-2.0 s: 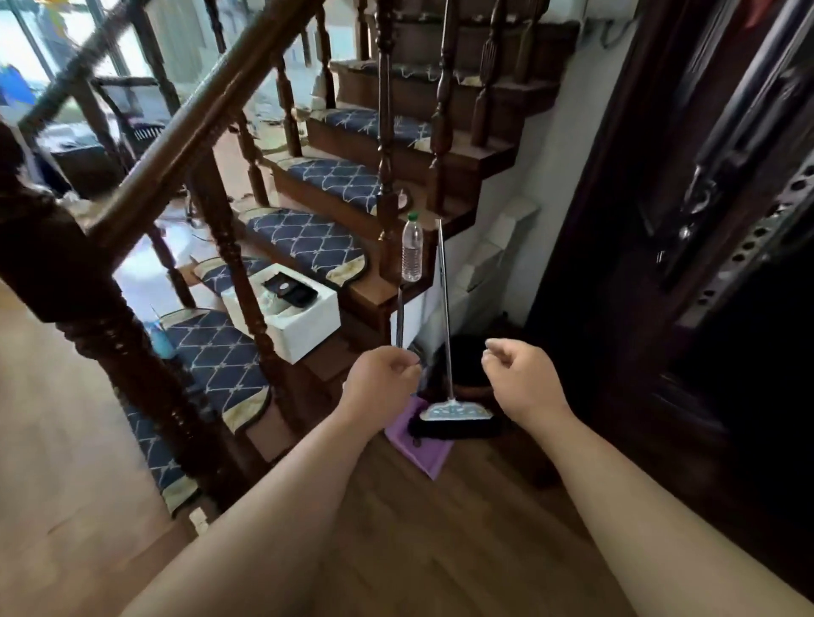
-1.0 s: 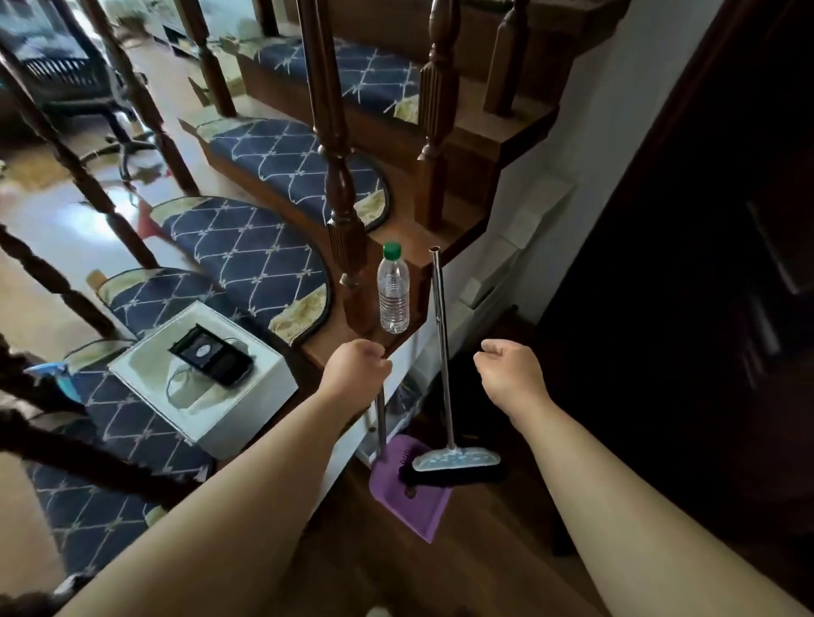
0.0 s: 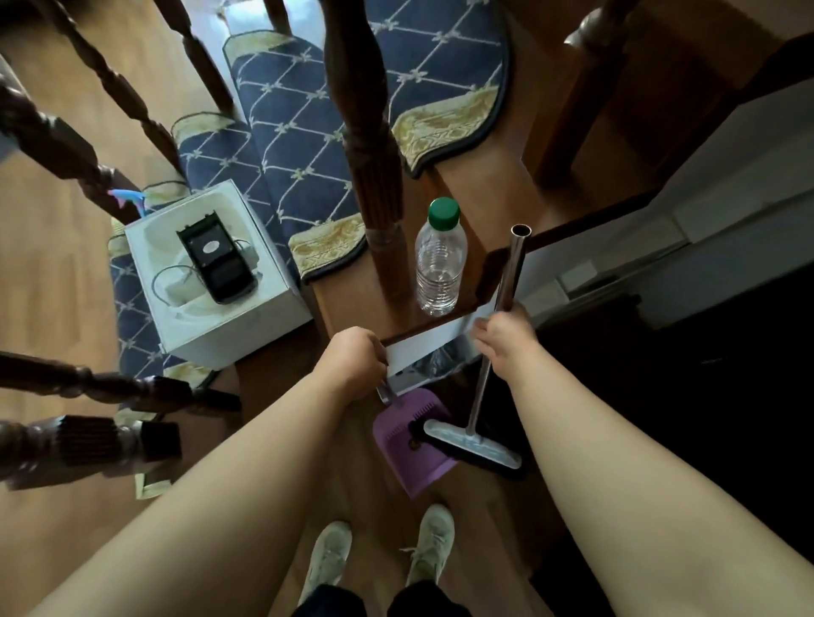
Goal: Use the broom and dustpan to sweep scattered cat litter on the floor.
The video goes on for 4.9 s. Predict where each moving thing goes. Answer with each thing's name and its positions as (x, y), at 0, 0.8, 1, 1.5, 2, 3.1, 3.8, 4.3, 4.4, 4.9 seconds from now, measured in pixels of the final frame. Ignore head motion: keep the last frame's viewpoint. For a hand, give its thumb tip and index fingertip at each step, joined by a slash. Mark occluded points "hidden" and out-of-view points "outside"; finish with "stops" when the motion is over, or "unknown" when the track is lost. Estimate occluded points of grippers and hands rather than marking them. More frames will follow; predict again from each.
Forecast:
broom with metal handle and white head: (471, 438) (466, 451) (455, 454) (420, 461) (384, 494) outside outside outside outside outside
purple long-handled dustpan: (411, 440) (394, 479) (366, 521) outside outside outside hidden outside outside outside
left hand: (375, 363)/(380, 359) (377, 421)/(378, 403) (348, 451)/(352, 439) (266, 551)/(262, 537) outside outside unknown
right hand: (486, 316)/(489, 298) (480, 394)/(485, 400) (467, 449)/(476, 464) (408, 537)/(399, 576) outside unknown

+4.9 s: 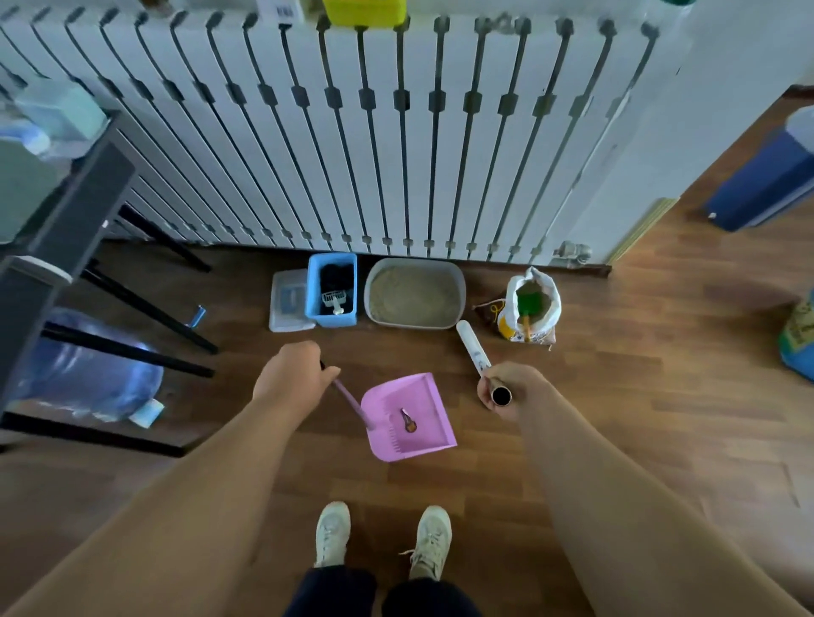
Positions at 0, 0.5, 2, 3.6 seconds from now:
broom with metal handle and white head: (481, 360) (436, 367) (313, 344) (276, 365)
purple long-handled dustpan: (407, 417) (344, 414) (230, 406) (187, 443)
left hand: (334, 364)/(315, 370) (293, 355)/(273, 361) (186, 366)/(166, 369) (140, 396)/(122, 399)
right hand: (487, 382)/(487, 369) (434, 410)/(433, 406) (340, 398)/(335, 412) (316, 431)/(322, 433)

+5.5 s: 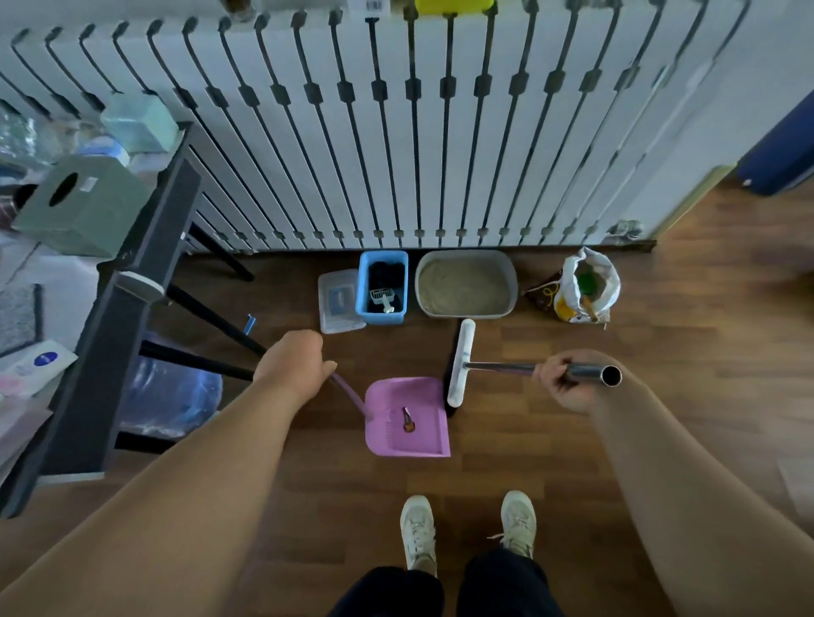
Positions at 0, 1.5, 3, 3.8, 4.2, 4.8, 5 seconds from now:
broom with metal handle and white head: (464, 365) (524, 355) (489, 365) (494, 390) (548, 369) (470, 503) (455, 494)
purple long-handled dustpan: (407, 417) (439, 393) (427, 396) (451, 402) (459, 437) (410, 502) (405, 509)
left hand: (334, 359)/(318, 362) (403, 352)/(387, 352) (403, 356)/(394, 365) (415, 363)/(407, 373) (395, 399)/(389, 413) (371, 455)/(365, 474) (364, 463)/(358, 475)
right hand: (552, 370)/(537, 369) (570, 411)/(563, 410) (562, 415)/(557, 426) (588, 430)/(584, 441) (620, 405)/(620, 415) (540, 555)/(539, 558) (558, 551)/(560, 571)

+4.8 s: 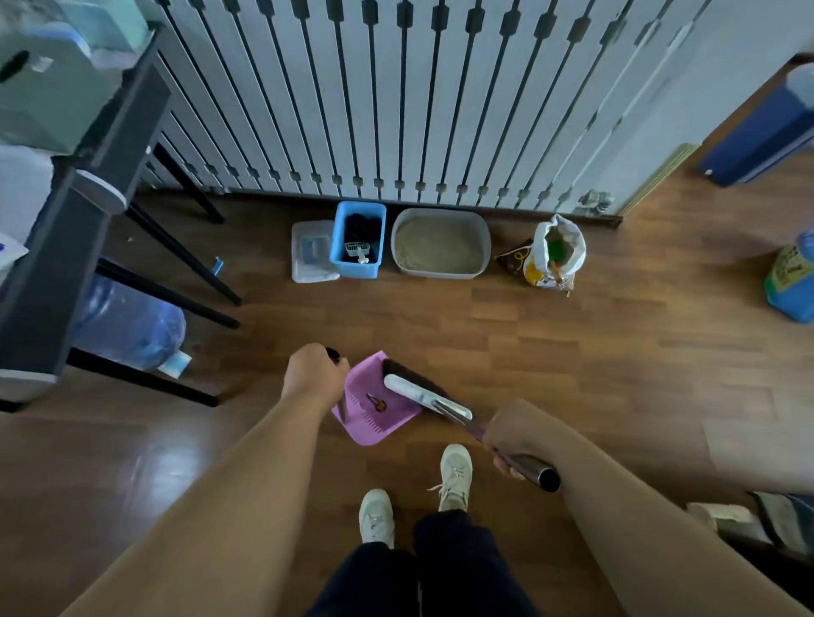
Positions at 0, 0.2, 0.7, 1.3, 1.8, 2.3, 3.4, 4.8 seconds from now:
broom with metal handle and white head: (432, 401) (419, 389) (427, 316) (417, 331) (481, 249) (547, 264) (575, 281) (437, 273)
purple long-handled dustpan: (375, 401) (370, 407) (358, 378) (364, 374) (446, 313) (502, 297) (523, 296) (334, 301)
left hand: (340, 357)/(334, 374) (333, 364)/(326, 374) (312, 354)/(307, 368) (334, 319)/(327, 330) (398, 280)/(396, 291) (463, 254)/(460, 266) (492, 251)/(485, 260) (307, 252)/(296, 260)
right hand: (492, 444)/(491, 445) (508, 434)/(509, 452) (477, 363)/(477, 378) (492, 386)/(490, 400) (542, 315)/(536, 321) (609, 329)/(604, 339) (649, 323)/(645, 333) (480, 326)/(477, 340)

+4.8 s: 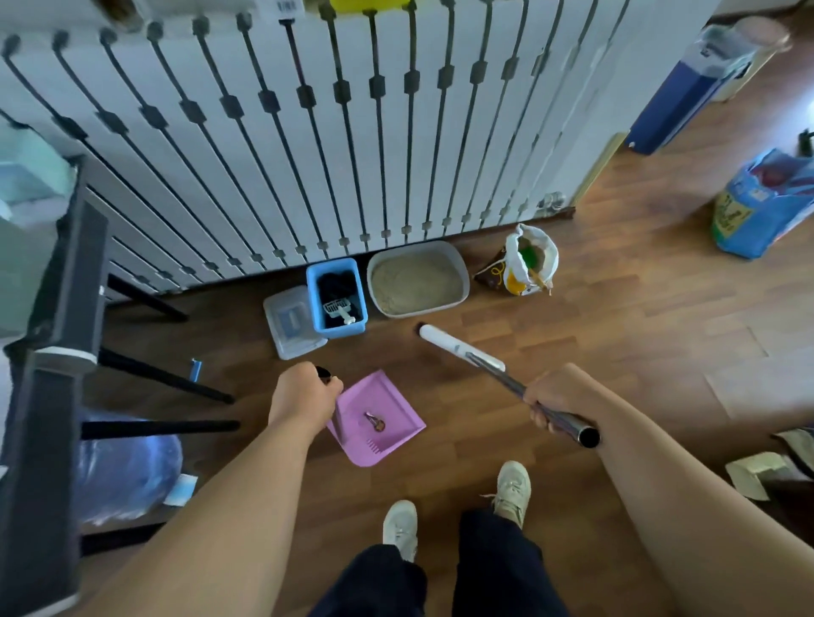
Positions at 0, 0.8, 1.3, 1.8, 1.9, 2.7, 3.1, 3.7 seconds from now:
broom with metal handle and white head: (467, 354) (391, 420) (551, 437) outside outside outside outside outside
purple long-handled dustpan: (375, 419) (352, 446) (491, 450) (743, 542) (796, 574) outside outside outside
left hand: (331, 375)/(322, 387) (326, 390)/(315, 398) (462, 376)/(446, 392) (730, 445)/(711, 458) (783, 475)/(771, 489) outside outside outside
right hand: (531, 401)/(530, 414) (459, 461)/(454, 464) (656, 494)/(665, 512) outside outside outside outside unknown

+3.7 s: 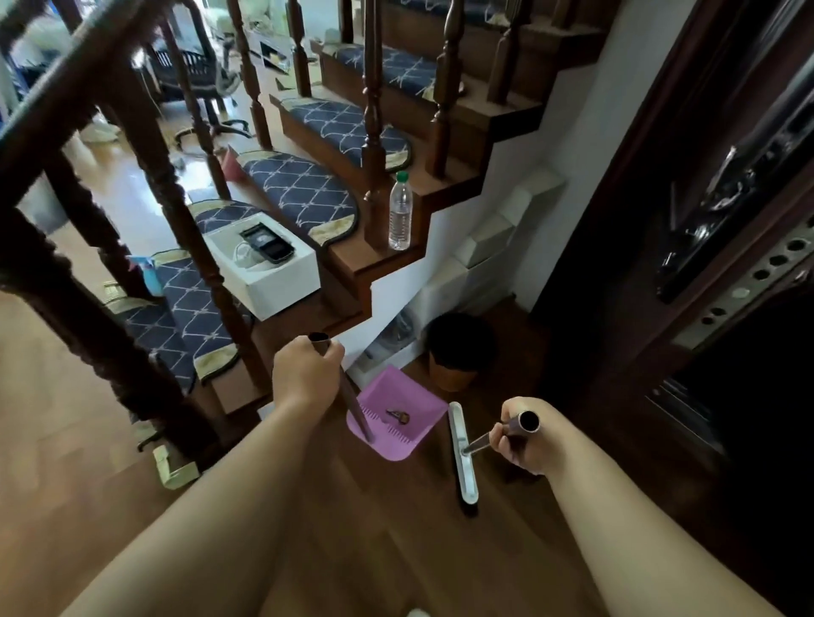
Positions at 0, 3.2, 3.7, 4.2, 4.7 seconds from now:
broom with metal handle and white head: (464, 452) (466, 319) (481, 347) (512, 398) (489, 381)
purple long-handled dustpan: (396, 415) (463, 263) (485, 253) (445, 366) (411, 395)
left hand: (331, 337)/(329, 368) (409, 245)/(405, 255) (463, 179)/(447, 204) (477, 227)/(459, 240) (436, 293)/(424, 298)
right hand: (507, 426)/(492, 430) (511, 310)/(505, 306) (527, 323)/(522, 318) (546, 346)/(548, 350) (526, 297)/(520, 305)

